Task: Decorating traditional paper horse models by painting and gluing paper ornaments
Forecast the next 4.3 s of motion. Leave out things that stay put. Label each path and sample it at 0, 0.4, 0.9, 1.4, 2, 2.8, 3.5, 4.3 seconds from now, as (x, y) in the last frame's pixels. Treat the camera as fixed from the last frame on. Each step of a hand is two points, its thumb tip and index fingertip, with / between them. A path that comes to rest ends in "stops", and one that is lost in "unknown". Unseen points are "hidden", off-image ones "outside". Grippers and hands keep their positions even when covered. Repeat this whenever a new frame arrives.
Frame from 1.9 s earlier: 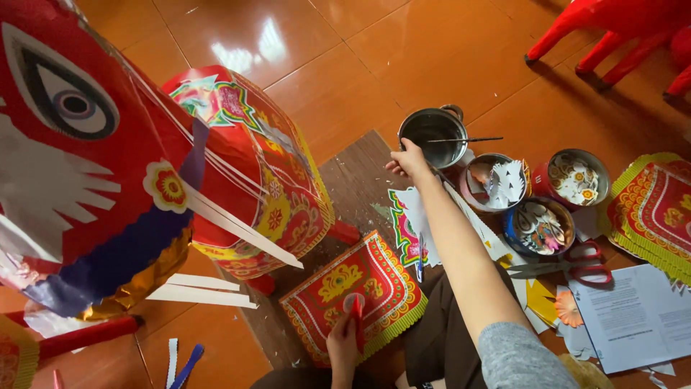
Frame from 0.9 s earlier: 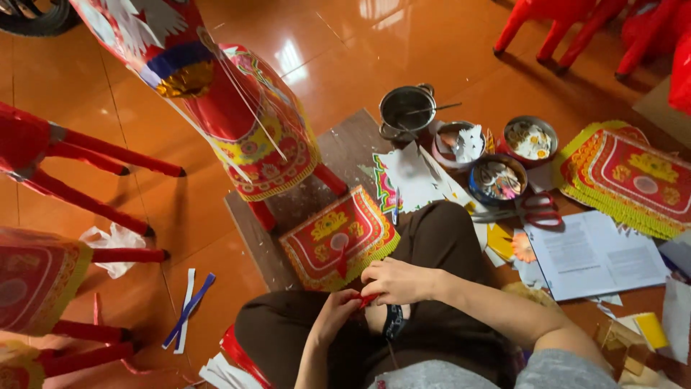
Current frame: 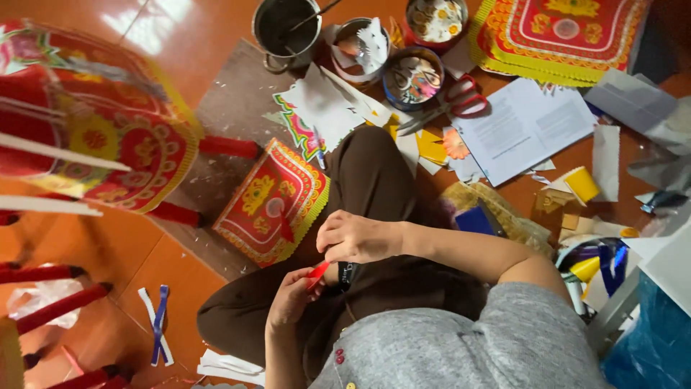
red paper horse ear: (317, 273) (290, 249) (273, 252) (274, 249) (278, 248) (303, 234) (332, 233) (310, 245)
left hand: (317, 280)/(322, 282) (292, 253)/(290, 235) (265, 254)/(275, 251) (274, 254)/(278, 248) (277, 254)/(280, 247) (305, 247)/(315, 242) (325, 242)/(335, 231) (308, 247)/(314, 231)
right hand: (327, 256)/(332, 263) (363, 207)/(368, 209) (570, 181)/(570, 186) (521, 193)/(523, 193) (539, 215)/(520, 190) (454, 178)/(450, 158) (349, 229)/(339, 210) (383, 189)/(379, 183)

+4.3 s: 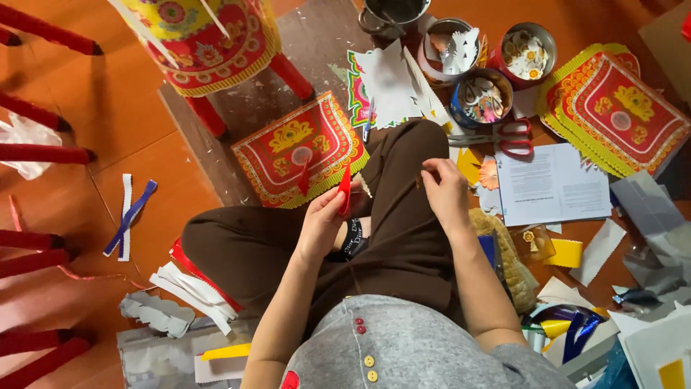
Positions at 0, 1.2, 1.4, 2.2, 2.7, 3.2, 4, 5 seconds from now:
red paper horse ear: (345, 190) (362, 191) (363, 190) (365, 192) (364, 192) (365, 193) (341, 184) (340, 188)
red paper horse ear: (303, 178) (303, 178) (303, 178) (303, 178) (303, 178) (303, 178) (303, 178) (303, 143)
left hand: (345, 191)/(354, 181) (360, 208)/(362, 188) (363, 203)/(365, 195) (358, 201)/(364, 204) (359, 201)/(363, 204) (357, 206)/(363, 206) (327, 187)/(333, 182) (299, 136)/(300, 153)
right hand: (425, 173)/(425, 165) (363, 189)/(375, 156) (365, 191)/(373, 157) (365, 192)/(372, 158) (367, 193)/(371, 161) (370, 188)/(371, 161) (366, 163)/(362, 143) (377, 21)/(380, 8)

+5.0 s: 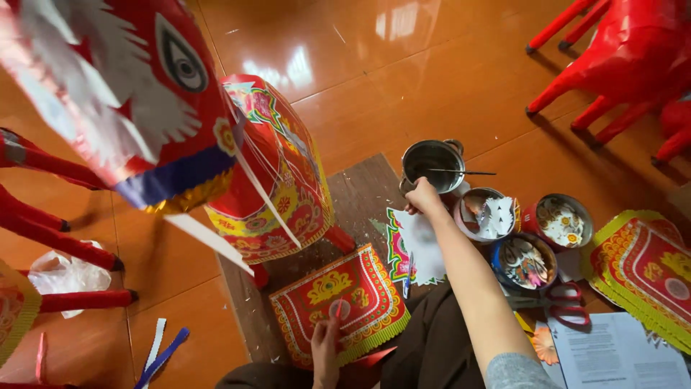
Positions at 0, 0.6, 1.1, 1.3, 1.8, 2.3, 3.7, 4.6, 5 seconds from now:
red paper horse ear: (337, 320) outside outside outside outside outside outside outside outside
left hand: (333, 313)/(333, 331) outside outside outside outside outside outside outside outside
right hand: (412, 199)/(413, 185) outside outside outside outside outside outside outside/(419, 372) outside/(416, 365)

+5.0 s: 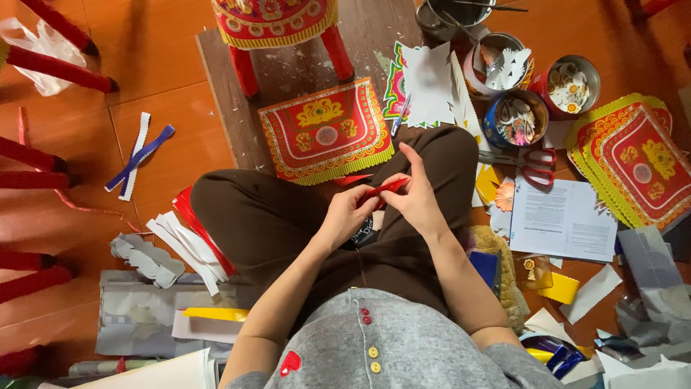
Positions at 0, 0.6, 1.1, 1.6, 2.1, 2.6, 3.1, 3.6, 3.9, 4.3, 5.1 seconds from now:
red paper horse ear: (352, 179) (352, 179) (352, 179) (352, 179) (352, 179) (348, 171) (343, 164) (329, 160) (313, 145) (316, 147) (291, 104)
red paper horse ear: (383, 190) (384, 187) (383, 187) (379, 187) (373, 187) (358, 168) (353, 176) (342, 166) (323, 151) (328, 145) (299, 104)
thin glue stick with white tip: hidden hidden hidden hidden hidden hidden (454, 15) (448, 7) (447, 2) (437, 16) (371, 137)
left hand: (377, 199)/(382, 194) (373, 196)/(377, 196) (373, 196)/(377, 195) (371, 195)/(373, 195) (364, 191)/(364, 172) (350, 182)/(364, 172) (345, 184)/(342, 183) (334, 184)/(334, 184) (324, 164)/(323, 165) (333, 158)/(332, 166) (303, 120)/(308, 119)
right hand: (383, 194)/(403, 141) (382, 192)/(402, 148) (385, 187)/(401, 150) (389, 182)/(396, 153) (387, 176)/(393, 148) (360, 133)/(358, 120) (464, 30)/(458, 32) (455, 42)/(454, 32) (452, 43)/(451, 34) (445, 40)/(436, 33) (406, 170)/(399, 156)

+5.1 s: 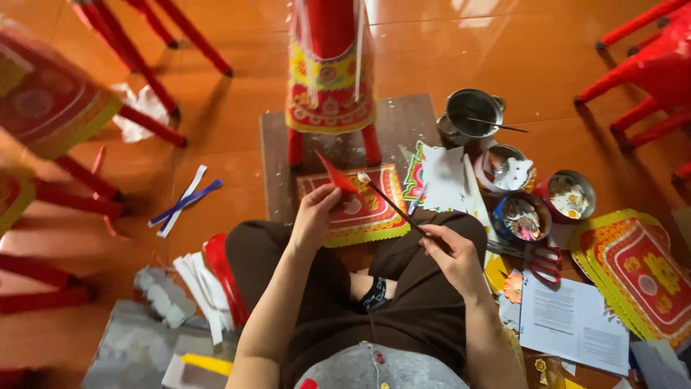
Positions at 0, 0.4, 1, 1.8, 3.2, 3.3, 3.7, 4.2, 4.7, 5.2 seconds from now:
red paper horse ear: (335, 176) (323, 182) (338, 193) (334, 181) (331, 190) (328, 185) (345, 163) (324, 140) outside outside
red paper horse ear: (341, 177) (331, 180) (340, 189) (345, 187) (338, 194) (336, 190) (357, 161) (387, 115) outside outside
thin glue stick with white tip: (397, 210) (389, 220) (392, 217) (395, 227) (474, 124) (473, 123) hidden hidden hidden hidden
left hand: (343, 190)/(346, 189) (339, 198)/(344, 193) (342, 200)/(349, 202) (339, 203)/(347, 208) (339, 207)/(341, 209) (337, 204)/(339, 207) (361, 189)/(359, 191) (329, 176)/(341, 150) outside outside
right hand: (424, 241)/(419, 229) (424, 251)/(417, 241) (427, 248)/(419, 238) (428, 247)/(420, 240) (484, 140)/(482, 140) (479, 133)/(476, 135) (369, 182)/(357, 160) (372, 152)/(378, 145) outside outside

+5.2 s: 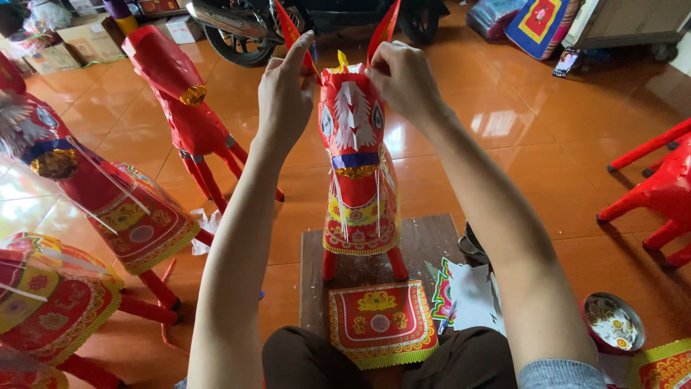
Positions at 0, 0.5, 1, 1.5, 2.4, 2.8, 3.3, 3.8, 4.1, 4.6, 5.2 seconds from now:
red paper horse ear: (294, 38) (302, 43) (307, 59) (312, 58) (307, 61) (307, 64) (308, 67) (317, 66) (314, 57) (309, 46) (308, 52)
red paper horse ear: (382, 32) (380, 42) (381, 58) (375, 54) (377, 58) (375, 62) (368, 65) (367, 64) (369, 58) (372, 48) (375, 44)
left hand: (307, 81)/(308, 33) (319, 79)/(328, 39) (307, 100)/(334, 58) (318, 104)/(339, 66) (322, 96)/(337, 58) (322, 94)/(340, 57) (324, 97)/(340, 64) (368, 95)/(328, 52) (335, 85)/(333, 43) (326, 70)/(321, 30) (355, 60)/(364, 22)
right hand: (369, 71)/(376, 74) (374, 87)/(364, 73) (375, 101)/(363, 77) (373, 97)/(364, 71) (375, 90)/(358, 94) (378, 93)/(365, 95) (382, 101)/(365, 99) (380, 96)/(368, 103) (402, 96)/(376, 102) (397, 91)/(363, 88) (379, 88)/(372, 108)

